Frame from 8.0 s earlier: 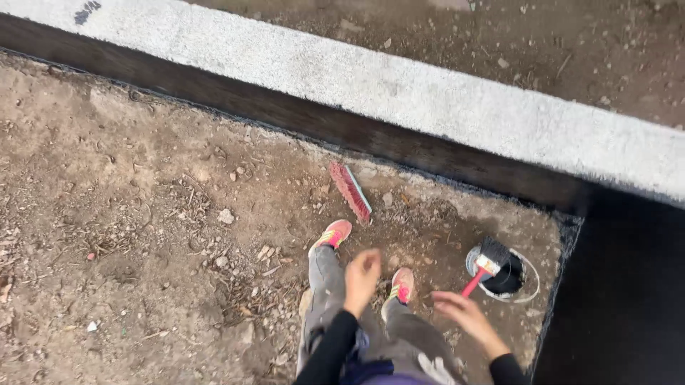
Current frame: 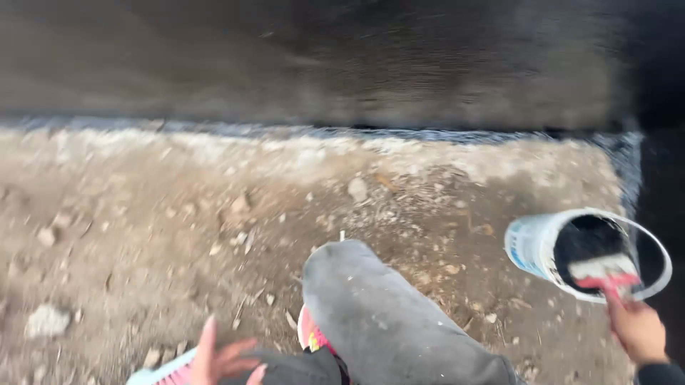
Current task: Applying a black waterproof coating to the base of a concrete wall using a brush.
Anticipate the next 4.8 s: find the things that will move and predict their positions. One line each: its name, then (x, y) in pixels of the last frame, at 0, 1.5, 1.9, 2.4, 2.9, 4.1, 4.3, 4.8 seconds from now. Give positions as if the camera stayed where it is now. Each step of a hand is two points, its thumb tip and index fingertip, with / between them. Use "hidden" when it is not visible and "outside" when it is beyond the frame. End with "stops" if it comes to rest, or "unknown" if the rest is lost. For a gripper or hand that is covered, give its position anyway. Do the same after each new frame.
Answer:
red-handled paintbrush: (607, 280) (318, 127) (297, 121) (309, 131) (310, 130) (356, 57) (316, 109) (313, 120)
left hand: (258, 353)/(207, 309) (312, 272)/(289, 232) (277, 155)/(229, 99) (244, 236)/(191, 197) (225, 242)/(167, 205) (233, 276)/(194, 258) (234, 278)/(196, 260) (228, 289)/(189, 275)
right hand: (595, 291)/(602, 303) (319, 139)/(317, 141) (313, 144)/(308, 150) (311, 139)/(307, 147) (315, 153)/(311, 152) (355, 98)/(338, 93) (320, 133)/(314, 131) (323, 131)/(315, 139)

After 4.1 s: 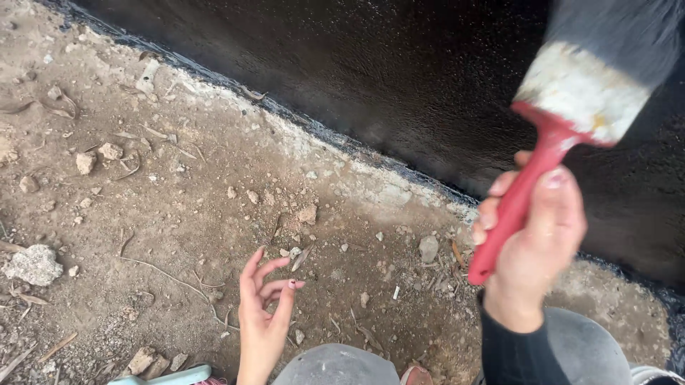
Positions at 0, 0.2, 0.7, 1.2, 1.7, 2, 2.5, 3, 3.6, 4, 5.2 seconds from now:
red-handled paintbrush: (559, 130) (436, 155) (421, 163) (621, 220) (398, 163) (370, 178) (365, 162) (370, 162) (434, 82) (459, 68) (369, 137)
left hand: (287, 286)/(258, 250) (287, 289)/(258, 253) (272, 296)/(242, 263) (290, 289)/(254, 255) (292, 286)/(261, 253) (290, 287)/(260, 253) (288, 286)/(256, 253) (291, 292)/(260, 258) (291, 293)/(257, 258) (287, 296)/(258, 262) (271, 297)/(242, 268)
right hand: (536, 171)/(510, 157) (430, 179)/(421, 174) (427, 177)/(413, 181) (646, 147)/(601, 142) (403, 177)/(394, 178) (377, 181)/(368, 187) (371, 163)/(361, 168) (372, 161)/(363, 166) (430, 109)/(411, 110) (450, 100)/(428, 94) (372, 143)/(357, 151)

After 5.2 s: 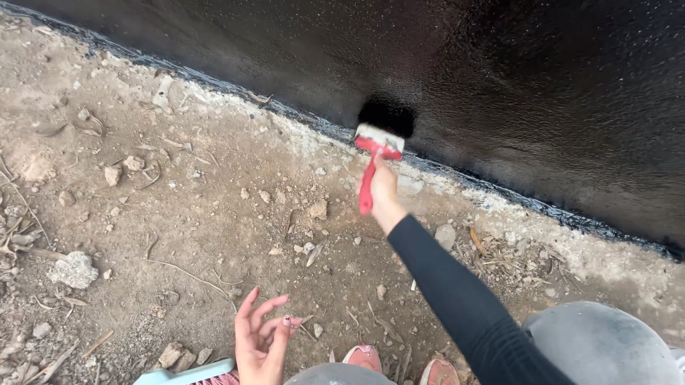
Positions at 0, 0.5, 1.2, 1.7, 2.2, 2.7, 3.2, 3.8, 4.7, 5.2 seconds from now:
red-handled paintbrush: (378, 150) (366, 165) (452, 87) (527, 78) (396, 186) (461, 138) (584, 91) (394, 187) (588, 51) (418, 120)
left hand: (284, 320)/(255, 292) (287, 315)/(259, 286) (295, 311)/(270, 282) (296, 317)/(270, 289) (303, 316)/(279, 287) (298, 318)/(274, 290) (303, 321)/(277, 286) (300, 315)/(277, 281) stops
right hand: (381, 156)/(366, 165) (369, 165)/(357, 173) (457, 98)/(435, 114) (522, 113)/(486, 119) (400, 190)/(389, 197) (468, 152)/(445, 165) (589, 137)/(526, 137) (397, 191)/(385, 198) (575, 104)/(519, 115) (433, 132)/(408, 141)

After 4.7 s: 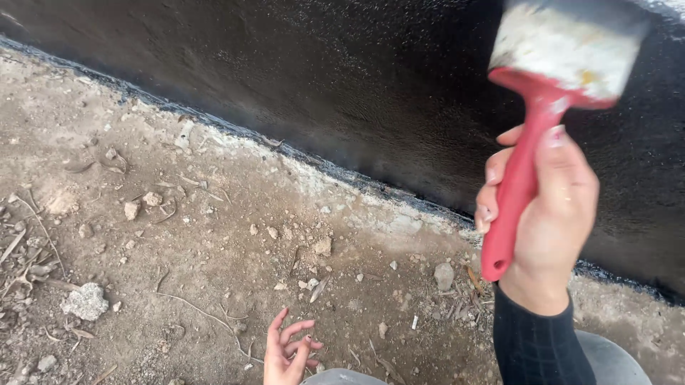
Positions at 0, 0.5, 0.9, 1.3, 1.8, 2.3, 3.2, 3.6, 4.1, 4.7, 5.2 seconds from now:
red-handled paintbrush: (550, 96) (415, 152) (426, 111) (372, 201) (374, 177) (372, 161) (378, 147) (351, 178) (352, 155) (474, 51) (411, 85)
left hand: (305, 336)/(281, 308) (307, 338)/(284, 308) (313, 336)/(292, 304) (308, 349)/(287, 316) (300, 351)/(281, 318) (297, 358)/(275, 324) (280, 368)/(271, 339) (264, 378)/(255, 351) (268, 371)/(259, 346) (294, 367)/(287, 339) (297, 358)/(290, 331)
right hand: (544, 138)/(500, 148) (429, 162)/(407, 171) (427, 136)/(404, 142) (373, 202)/(365, 211) (377, 185)/(361, 195) (373, 163)/(362, 174) (377, 160)/(367, 165) (352, 178)/(344, 186) (353, 155)/(347, 155) (488, 68)/(460, 90) (416, 106)/(396, 115)

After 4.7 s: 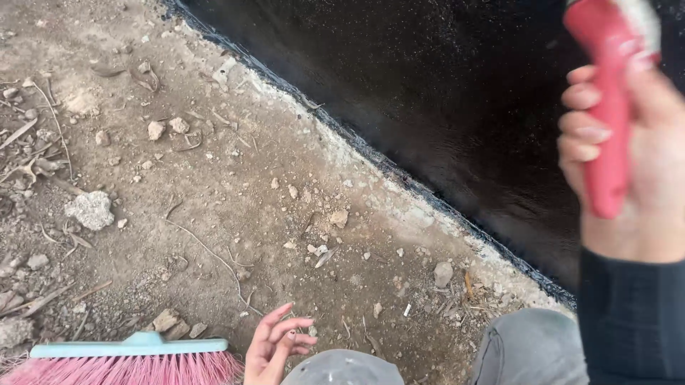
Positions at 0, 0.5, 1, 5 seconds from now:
red-handled paintbrush: (610, 59) (511, 80) (486, 104) outside
left hand: (288, 335)/(286, 306) (295, 328)/(292, 298) (289, 337)/(285, 307) outside
right hand: (618, 82)/(574, 97) (509, 103)/(479, 108) (488, 117)/(465, 122) unknown

